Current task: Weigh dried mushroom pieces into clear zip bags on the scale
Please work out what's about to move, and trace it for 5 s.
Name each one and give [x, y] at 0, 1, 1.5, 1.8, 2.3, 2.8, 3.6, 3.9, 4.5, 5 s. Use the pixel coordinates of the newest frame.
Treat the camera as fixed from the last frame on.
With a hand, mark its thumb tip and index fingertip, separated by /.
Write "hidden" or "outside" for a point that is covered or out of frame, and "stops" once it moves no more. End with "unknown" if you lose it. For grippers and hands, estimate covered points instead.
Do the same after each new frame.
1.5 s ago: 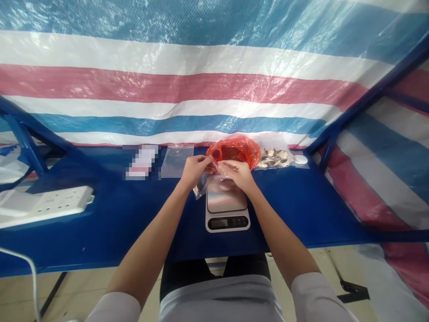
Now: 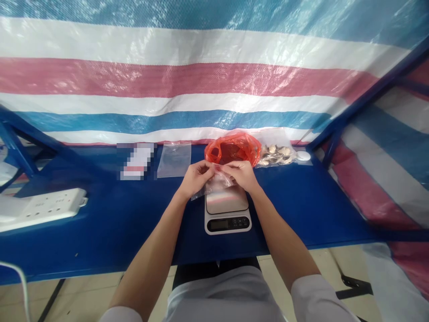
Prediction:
clear zip bag with a few mushroom pieces: [212, 182] [216, 181] [216, 176] [214, 169] [216, 147] [220, 145] [224, 132] [223, 136] [222, 136] [219, 136]
left hand: [218, 169]/[213, 173] [219, 169]/[216, 171] [210, 173]/[205, 176] [201, 157]/[200, 166] [204, 152]/[205, 156] [209, 151]/[204, 149] [209, 131]/[210, 125] [210, 129]/[212, 126] [215, 123]/[210, 127] [219, 123]/[214, 128]
right hand: [222, 168]/[221, 171] [221, 171]/[221, 172] [225, 168]/[227, 168] [225, 161]/[225, 162] [227, 142]/[224, 144] [236, 138]/[233, 139] [240, 133]/[239, 133] [238, 134]/[237, 134] [235, 138]/[234, 140] [230, 143]/[230, 144]

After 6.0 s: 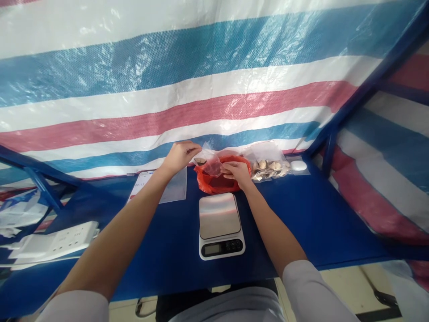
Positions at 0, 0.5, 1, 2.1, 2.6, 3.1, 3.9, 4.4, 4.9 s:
clear zip bag with a few mushroom pieces: [209, 160] [208, 162] [207, 161] [209, 182] [190, 189] [175, 183] [187, 181] stops
left hand: [202, 149]/[202, 154] [203, 151]/[205, 154] [196, 149]/[197, 151] [191, 191]/[191, 187] [176, 199]/[173, 197] [173, 196]/[176, 190] [189, 197]/[191, 189] stops
right hand: [222, 164]/[222, 166] [218, 168]/[219, 170] [221, 165]/[222, 165] [219, 177]/[220, 170] [204, 175]/[202, 176] [179, 165]/[179, 169] [187, 167]/[187, 167] [188, 182]/[185, 184] unknown

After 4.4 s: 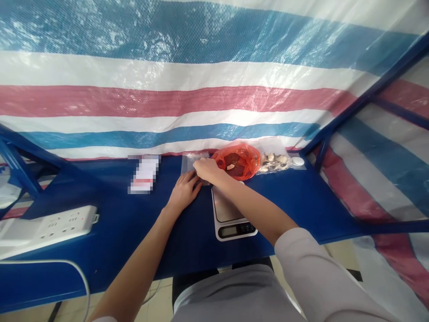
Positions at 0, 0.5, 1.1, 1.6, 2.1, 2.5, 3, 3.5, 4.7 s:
clear zip bag with a few mushroom pieces: [193, 166] [194, 167] [201, 171] stops
clear zip bag of dried mushroom pieces: [270, 158] [270, 158] [270, 158] [270, 158] [271, 160] [271, 159] [270, 159] [276, 157] [225, 175]
left hand: [201, 183]/[203, 177] [200, 182]/[200, 176] [207, 183]/[207, 177] [209, 182]/[206, 172] [209, 182]/[207, 173] [209, 182]/[207, 174] [209, 182]/[207, 174] [207, 181]/[206, 173] [210, 177]/[208, 175]

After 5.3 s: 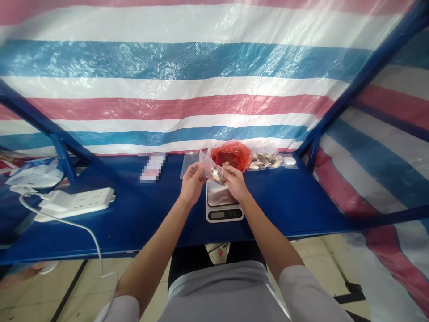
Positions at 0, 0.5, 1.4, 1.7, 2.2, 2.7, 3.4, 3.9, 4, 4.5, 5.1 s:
clear zip bag of dried mushroom pieces: [212, 168] [204, 166] [203, 175] [205, 175] stops
left hand: [205, 166]/[201, 165] [198, 160]/[196, 157] [202, 164]/[200, 170] [208, 160]/[202, 169] [211, 166]/[209, 169] [212, 168]/[209, 172] [212, 171]/[209, 177] [213, 173]/[209, 179] [213, 173]/[209, 180] [210, 175]/[206, 181] [210, 170]/[206, 179]
right hand: [221, 170]/[219, 169] [218, 163]/[214, 161] [210, 167]/[208, 166] [211, 170]/[208, 174] [209, 170]/[208, 171] [210, 172]/[213, 179] [210, 174]/[209, 177] [212, 174]/[214, 180] stops

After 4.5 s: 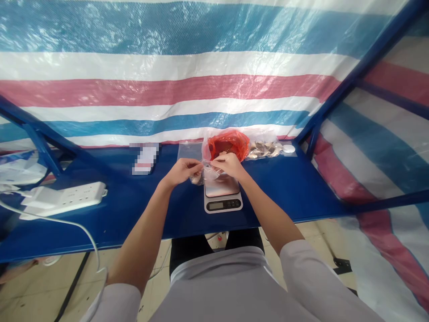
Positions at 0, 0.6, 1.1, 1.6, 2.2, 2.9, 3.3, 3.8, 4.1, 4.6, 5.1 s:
clear zip bag of dried mushroom pieces: [204, 170] [202, 168] [202, 168] [199, 162] [202, 147] [211, 133] [214, 131] [220, 131] [218, 135] [216, 138] [215, 138]
left hand: [206, 166]/[202, 172] [206, 160]/[202, 170] [197, 164]/[193, 168] [197, 163]/[194, 154] [201, 161]/[200, 153] [209, 135]/[203, 132] [212, 133]/[209, 129] [216, 129]/[218, 125] [214, 133]/[217, 129] [214, 131]/[213, 134] [215, 126]/[208, 134]
right hand: [210, 162]/[211, 168] [209, 162]/[211, 169] [210, 163]/[213, 167] [207, 157]/[207, 161] [213, 134]/[212, 138] [230, 128]/[228, 129] [229, 128]/[227, 130] [230, 131]/[229, 134] [226, 137]/[225, 141] [223, 142]/[222, 146] [221, 143]/[221, 146]

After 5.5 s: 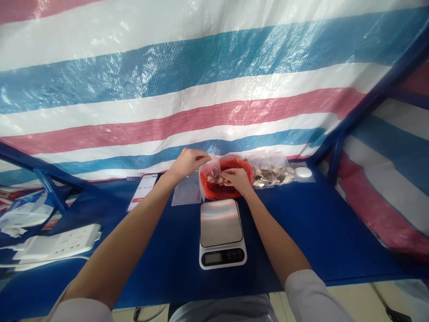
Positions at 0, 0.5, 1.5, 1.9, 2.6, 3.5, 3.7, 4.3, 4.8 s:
left hand: [211, 159]/[209, 164] [207, 163]/[203, 166] [206, 162]/[203, 165] [204, 159]/[203, 165] [203, 157]/[201, 164] [205, 165]/[205, 162] [202, 165]/[204, 164] [205, 161]/[204, 165] [205, 159]/[205, 165]

